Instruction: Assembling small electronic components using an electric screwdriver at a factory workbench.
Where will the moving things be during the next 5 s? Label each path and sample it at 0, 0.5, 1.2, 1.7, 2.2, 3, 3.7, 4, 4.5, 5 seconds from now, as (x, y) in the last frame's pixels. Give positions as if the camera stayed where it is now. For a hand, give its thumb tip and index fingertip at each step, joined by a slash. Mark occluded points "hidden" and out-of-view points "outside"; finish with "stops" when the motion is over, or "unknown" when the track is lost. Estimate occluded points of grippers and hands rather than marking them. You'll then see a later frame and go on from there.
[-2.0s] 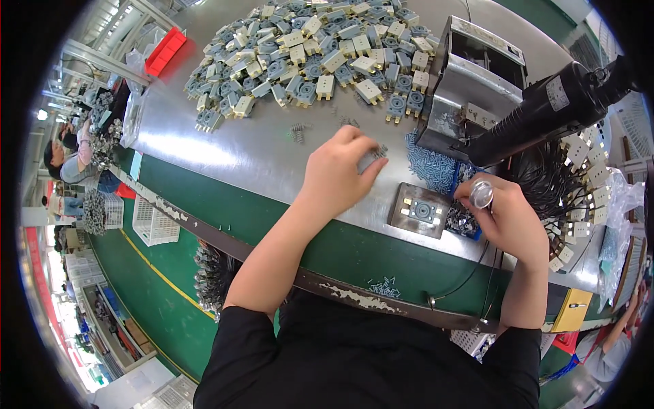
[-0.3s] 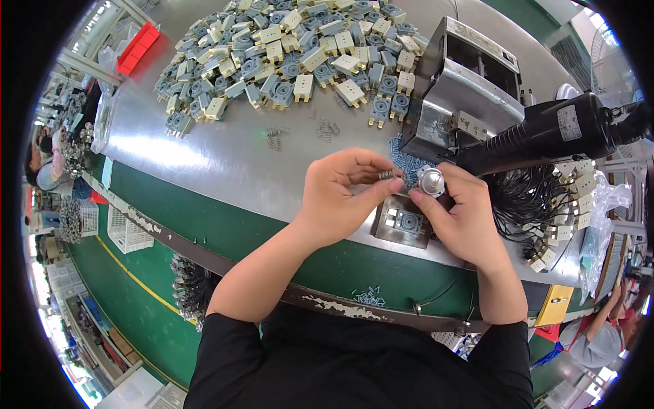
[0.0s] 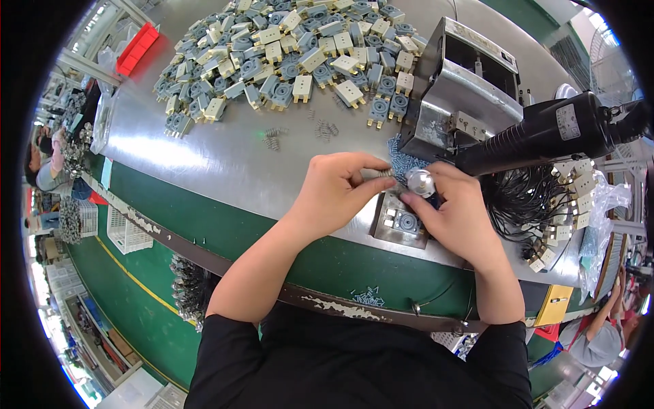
round metal capsule with black lead: (420, 182) (435, 194) (413, 188) (478, 214) (440, 212) (409, 216) stops
small coil spring: (382, 175) (405, 200) (380, 171) (392, 189) (403, 221) hidden hidden hidden hidden hidden
left hand: (380, 183)/(379, 171) (403, 213)/(405, 199) (383, 181)/(382, 166) (386, 193)/(398, 182) (399, 235)/(405, 216) (405, 227)/(415, 203) (404, 235)/(414, 212) (402, 237)/(414, 215) (405, 234)/(416, 213) (407, 232)/(416, 211)
right hand: (410, 198)/(414, 185) (415, 205)/(413, 192) (420, 196)/(417, 186) (487, 226)/(472, 215) (457, 216)/(451, 203) (437, 218)/(430, 209) (432, 231)/(424, 222) (442, 226)/(431, 218) (450, 208)/(439, 194) (434, 225)/(428, 216)

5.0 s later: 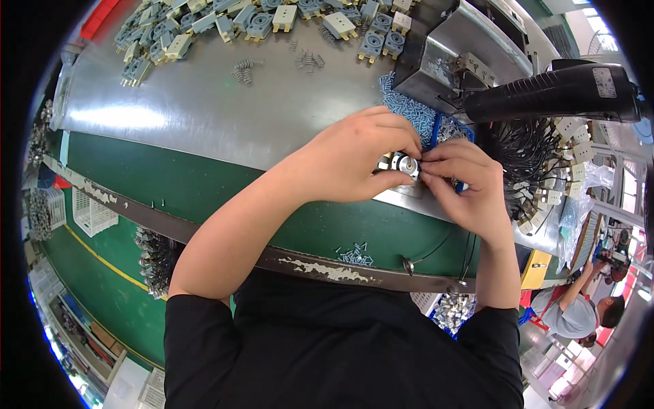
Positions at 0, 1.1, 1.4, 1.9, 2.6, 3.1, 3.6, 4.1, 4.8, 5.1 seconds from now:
black electric screwdriver: (552, 95) (552, 95) (554, 91) (577, 74) (573, 74) (551, 147) (534, 164) (535, 170) (579, 82) (576, 79)
right hand: (433, 174)/(428, 162) (426, 168)/(437, 143) (607, 144)/(569, 61) (637, 139)/(584, 25) (630, 124)/(560, 17) (628, 211)/(550, 59) (603, 253)/(547, 88) (592, 267)/(545, 89) (632, 127)/(574, 25) (630, 121)/(565, 20)

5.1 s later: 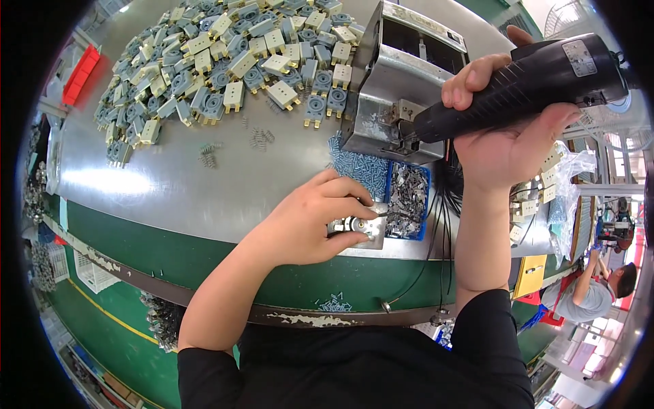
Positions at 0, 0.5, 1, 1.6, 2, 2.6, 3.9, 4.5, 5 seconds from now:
black electric screwdriver: (521, 90) (513, 156) (461, 181) (442, 206) (423, 215) (495, 130) (491, 110) stops
grey and cream thermostat body: (349, 225) (349, 225) (349, 225) (349, 225) (349, 225) (366, 228) (361, 250) (541, 132) (520, 131)
round metal capsule with black lead: (356, 224) (357, 221) (364, 220) (362, 218) (362, 218) hidden (383, 252) hidden hidden
left hand: (358, 240)/(371, 219) (363, 236)/(374, 214) (366, 236)/(367, 215) (366, 235)/(364, 213) (365, 235)/(368, 214) (362, 231)/(376, 214) (380, 272)/(379, 243) (387, 322)/(401, 304) (372, 318)/(376, 300)
right hand: (587, 123)/(498, 26) (618, 211)/(512, 53) (562, 270)/(422, 76) (534, 305)/(403, 119) (508, 339)/(384, 137) (560, 166)/(471, 59) (385, 256)/(402, 237) (538, 130)/(556, 131) (435, 270)/(445, 262)

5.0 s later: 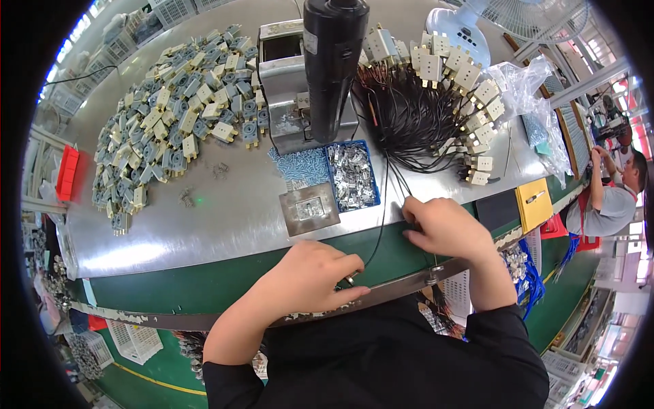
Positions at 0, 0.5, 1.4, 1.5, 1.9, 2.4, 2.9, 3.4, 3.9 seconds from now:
round metal capsule with black lead: (433, 275) (305, 257) (280, 248) (282, 243) (300, 224) (307, 225) (322, 241) (308, 235) (280, 197)
left hand: (358, 293)/(354, 274) (340, 294)/(323, 217) (289, 245)/(266, 238) (277, 235)/(264, 234) (287, 220)/(302, 201) (295, 222)/(307, 192) (326, 253)/(322, 235) (303, 242)/(312, 226) (290, 198)/(291, 187)
right hand: (408, 229)/(416, 219) (350, 205)/(343, 196) (316, 232)/(308, 223) (314, 233)/(305, 221) (325, 207)/(312, 197) (319, 213)/(313, 204) (311, 237)/(328, 221) (316, 211)/(300, 199) (318, 215)/(283, 188)

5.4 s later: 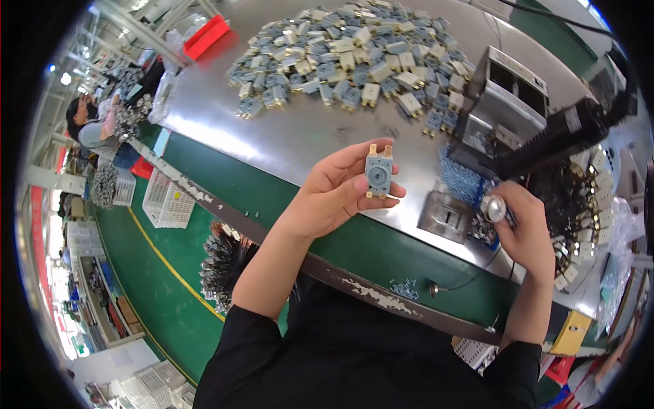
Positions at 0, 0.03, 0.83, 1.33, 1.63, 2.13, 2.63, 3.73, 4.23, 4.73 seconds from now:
round metal capsule with black lead: (494, 209) (494, 209) (518, 202) (515, 201) (512, 214) (523, 236) (484, 185) (452, 220) stops
grey and cream thermostat body: (378, 174) (387, 179) (451, 219) stops
left hand: (359, 174)/(380, 139) (369, 180)/(391, 143) (444, 228)/(452, 213) (436, 183)/(449, 168) (432, 178)/(443, 168) (449, 216)/(456, 204) (446, 228)/(457, 202) (449, 231)/(459, 211) stops
right hand: (504, 221)/(498, 204) (504, 219)/(497, 201) (511, 208)/(515, 196) (508, 208)/(510, 193) (511, 218)/(504, 206) (525, 253)/(508, 247) (508, 204)/(490, 204) (475, 229)/(472, 223) (479, 227)/(477, 220) (484, 215)/(480, 205)

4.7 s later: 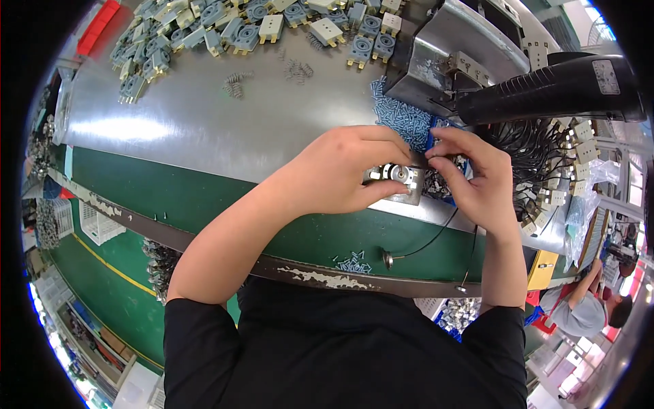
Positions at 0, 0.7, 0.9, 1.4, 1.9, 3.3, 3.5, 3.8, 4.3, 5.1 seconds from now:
black electric screwdriver: (552, 92) (552, 92) (552, 92) (552, 92) (555, 90) (558, 86) (541, 148) (526, 155) (522, 161) (553, 180)
right hand: (438, 164)/(432, 152) (424, 171)/(422, 146) (424, 169)/(424, 148) (421, 170)/(431, 150) (589, 139)/(548, 60) (639, 146)/(544, 16) (632, 221)/(535, 37) (618, 232)/(537, 62) (610, 268)/(552, 89) (627, 279)/(590, 56)

